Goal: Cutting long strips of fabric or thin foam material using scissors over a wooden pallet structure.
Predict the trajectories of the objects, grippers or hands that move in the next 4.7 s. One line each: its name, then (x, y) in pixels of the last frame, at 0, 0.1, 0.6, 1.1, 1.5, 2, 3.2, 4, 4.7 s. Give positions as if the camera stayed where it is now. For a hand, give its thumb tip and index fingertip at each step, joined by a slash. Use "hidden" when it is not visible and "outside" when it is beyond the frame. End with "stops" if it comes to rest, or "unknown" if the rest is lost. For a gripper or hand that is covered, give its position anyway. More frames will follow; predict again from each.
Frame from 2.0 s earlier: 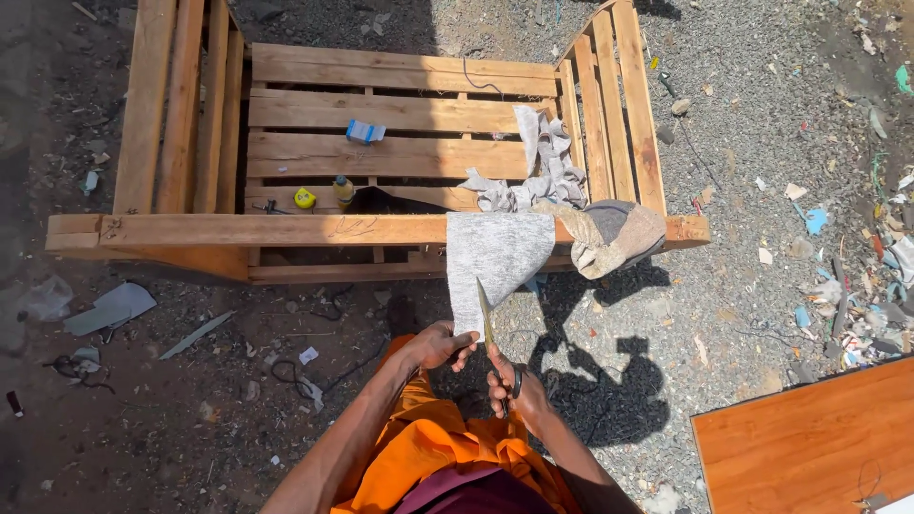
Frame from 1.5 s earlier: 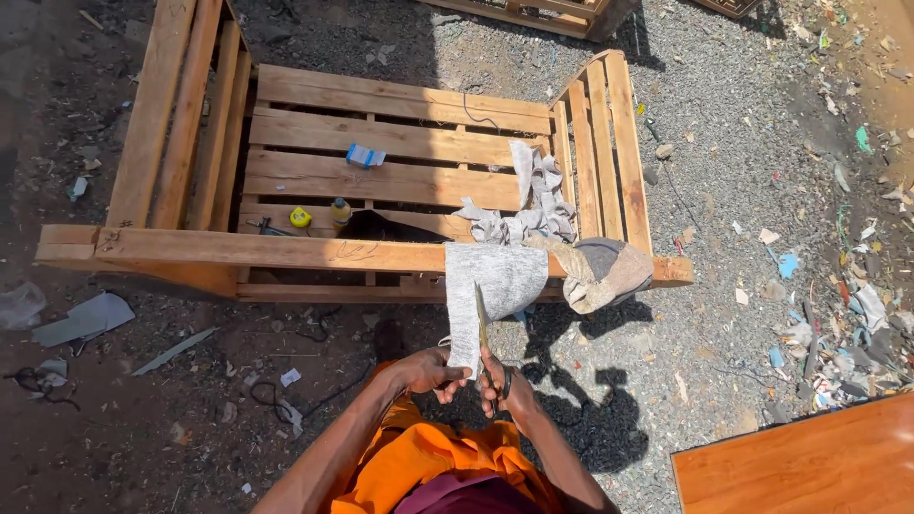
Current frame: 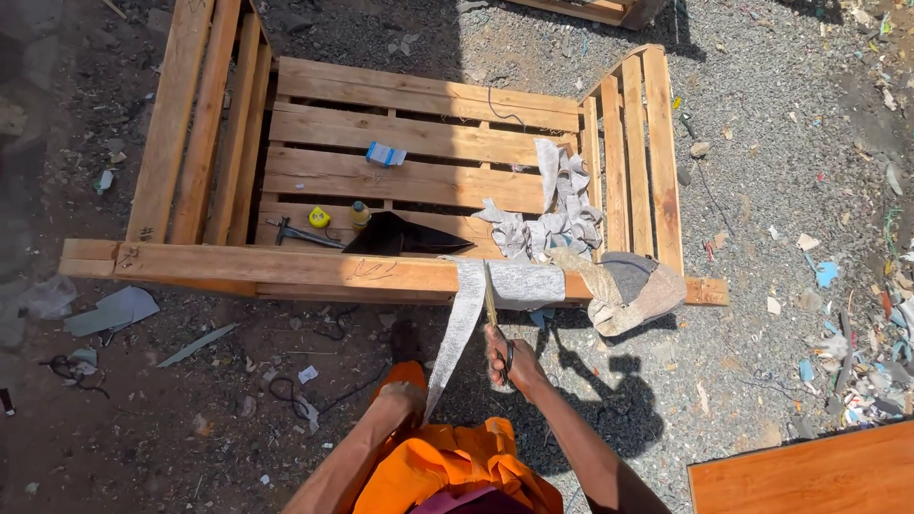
large scissors with brass blades and black handles: (494, 320) (495, 321) (493, 331) (508, 336) (514, 330) (509, 324) (488, 296) (468, 289) (450, 266)
grey fabric sheet: (500, 286) (500, 287) (501, 276) (507, 281) (501, 276) (497, 276) (498, 272) (486, 277) (475, 264)
left hand: (429, 419)/(423, 399) (425, 409)/(416, 397) (459, 292)/(450, 286) (472, 307)/(478, 305) (474, 299)/(454, 295) (467, 295)/(469, 291) (461, 327)/(449, 323) (404, 386)/(421, 340) (380, 343)/(377, 355)
right hand: (490, 329)/(487, 360) (487, 333)/(489, 360) (480, 348)/(500, 367) (503, 342)/(515, 378) (515, 333)/(529, 373) (511, 328)/(519, 369) (492, 299)/(489, 338) (459, 292)/(464, 323) (446, 265)/(445, 305)

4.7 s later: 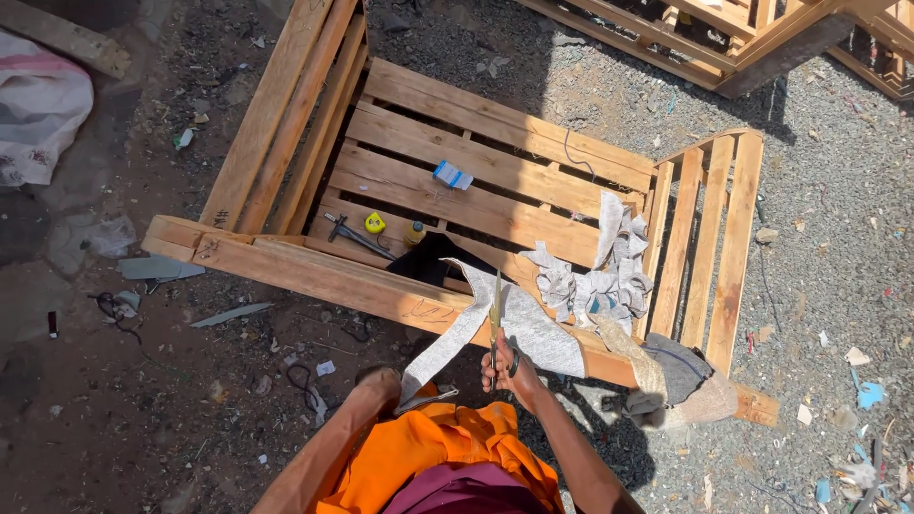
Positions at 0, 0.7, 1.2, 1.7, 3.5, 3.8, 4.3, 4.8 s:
large scissors with brass blades and black handles: (497, 328) (481, 331) (484, 317) (485, 284) (582, 357) (595, 405) (590, 429) outside
grey fabric sheet: (517, 321) (501, 313) (516, 320) (507, 297) (493, 324) (493, 324) (499, 338) (499, 349)
left hand: (406, 378)/(399, 387) (433, 307)/(424, 299) (477, 263)/(456, 287) (472, 263)/(456, 259) unknown
right hand: (494, 329)/(482, 365) (466, 347)/(477, 371) (488, 325)/(474, 364) (494, 284)/(474, 320) (577, 366)/(546, 372) (556, 408)/(556, 440) (568, 441)/(565, 473) outside

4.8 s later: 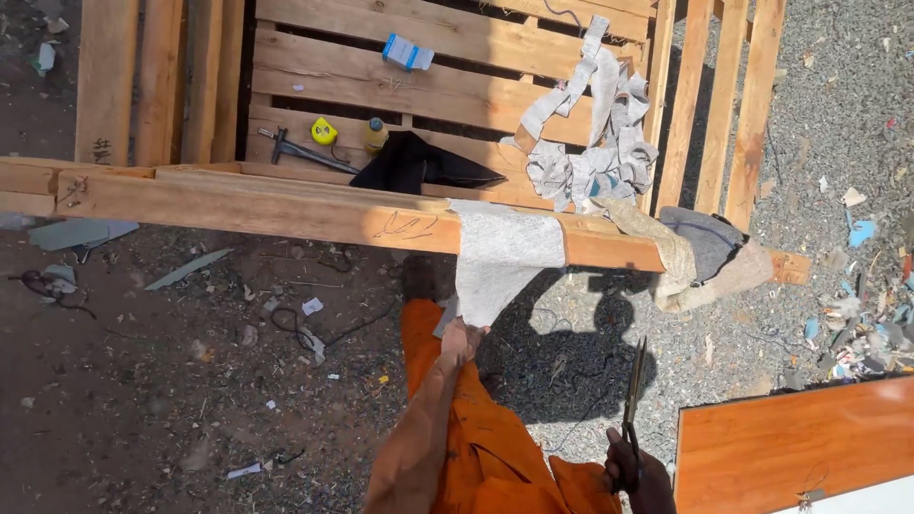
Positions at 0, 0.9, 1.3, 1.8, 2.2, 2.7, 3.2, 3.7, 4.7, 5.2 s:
large scissors with brass blades and black handles: (631, 414) (551, 346) (752, 205) (760, 279) (600, 434) (554, 498) (541, 465) (552, 439) (563, 374) (552, 369)
grey fabric sheet: (500, 257) (501, 344) (569, 210) (590, 245) (549, 290) (556, 298) (565, 295) (560, 298) (568, 296) (547, 259)
left hand: (496, 318)/(468, 322) (487, 365)/(491, 362) (564, 182)/(520, 169) (587, 273)/(534, 246) (528, 351)/(502, 344) (524, 364)/(522, 374) (535, 372)/(524, 388) (530, 367)/(537, 395) (521, 383)/(536, 421) (436, 403)/(456, 369)
right hand: (606, 427)/(615, 457) (538, 380)/(529, 368) (673, 222)/(678, 223) (681, 294)/(685, 277) (594, 458)/(571, 477) outside (519, 477)/(528, 510) (541, 452)/(536, 467) (567, 386)/(536, 409) (552, 384)/(524, 416)

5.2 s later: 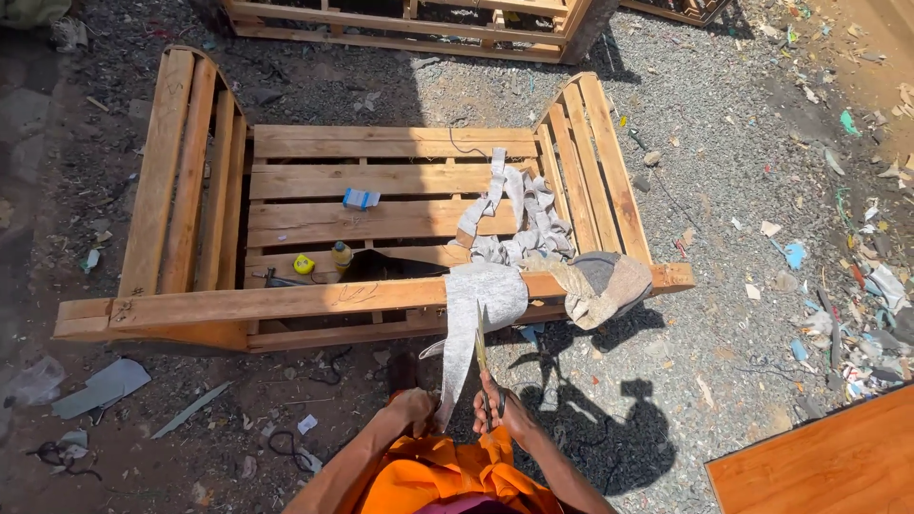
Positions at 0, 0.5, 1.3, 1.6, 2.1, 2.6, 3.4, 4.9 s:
large scissors with brass blades and black handles: (484, 363) (474, 342) (472, 336) (475, 339) (475, 320) (471, 315) (470, 316) (447, 306)
grey fabric sheet: (483, 300) (481, 295) (474, 275) (473, 285) (470, 290) (467, 290) (466, 289) (444, 292)
left hand: (415, 447)/(432, 416) (422, 428)/(422, 432) (460, 298)/(442, 293) (466, 298)/(439, 298) (458, 315)/(451, 309) (456, 323)/(442, 329) (438, 347)/(415, 336) (400, 368)/(391, 352)
right hand: (485, 372)/(474, 412) (474, 354)/(471, 387) (459, 356)/(482, 379) (466, 353)/(483, 379) (473, 324)/(480, 363) (473, 329)/(474, 361) (462, 328)/(477, 352) (438, 323)/(446, 342)

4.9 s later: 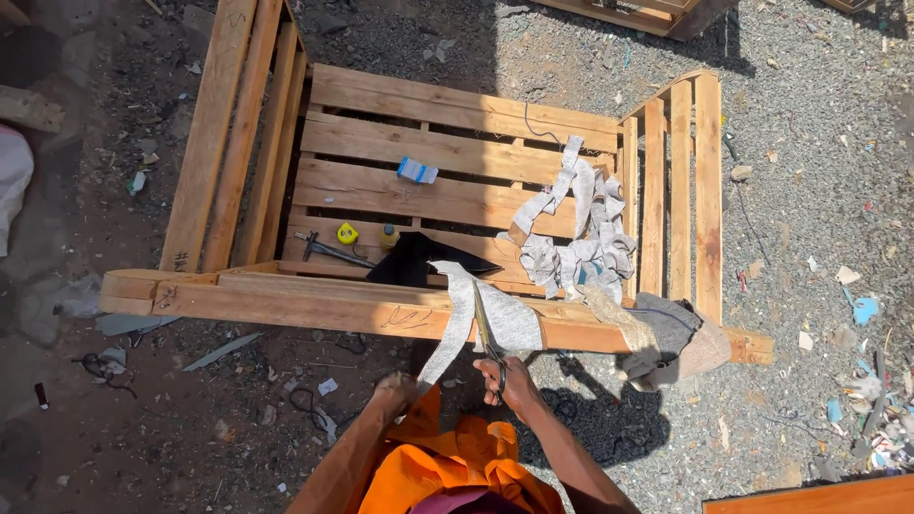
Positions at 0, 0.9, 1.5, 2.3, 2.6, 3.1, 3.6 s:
large scissors with brass blades and black handles: (488, 340) (487, 331) (483, 311) (484, 305) (482, 306) (491, 292) (488, 291)
grey fabric sheet: (486, 314) (496, 306) (489, 295) (483, 280) (491, 283) (494, 280) (482, 279)
left hand: (425, 387)/(418, 367) (478, 254)/(474, 264) (473, 267)/(459, 260) (469, 254)/(455, 257) (477, 228)/(471, 242) (487, 246)/(472, 263) (473, 266)/(454, 283)
right hand: (476, 358)/(479, 378) (485, 340)/(471, 375) (492, 318)/(470, 357) (469, 322)/(476, 350) (474, 315)/(465, 348) (488, 302)/(465, 335) (496, 297)/(471, 326)

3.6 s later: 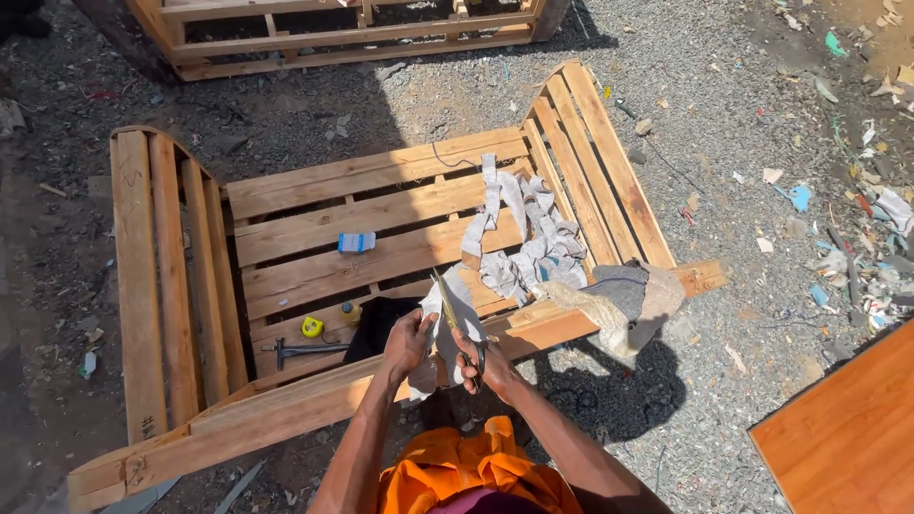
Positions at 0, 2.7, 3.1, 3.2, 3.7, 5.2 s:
large scissors with brass blades and black handles: (456, 327) (549, 354) (525, 399) (536, 398) (584, 285) outside
grey fabric sheet: (448, 317) hidden (448, 384) (462, 401) (513, 345) (534, 397)
right hand: (464, 329)/(454, 365) (517, 383)/(518, 387) (502, 458)/(517, 443) (502, 456)/(515, 442) (540, 320)/(555, 321) outside

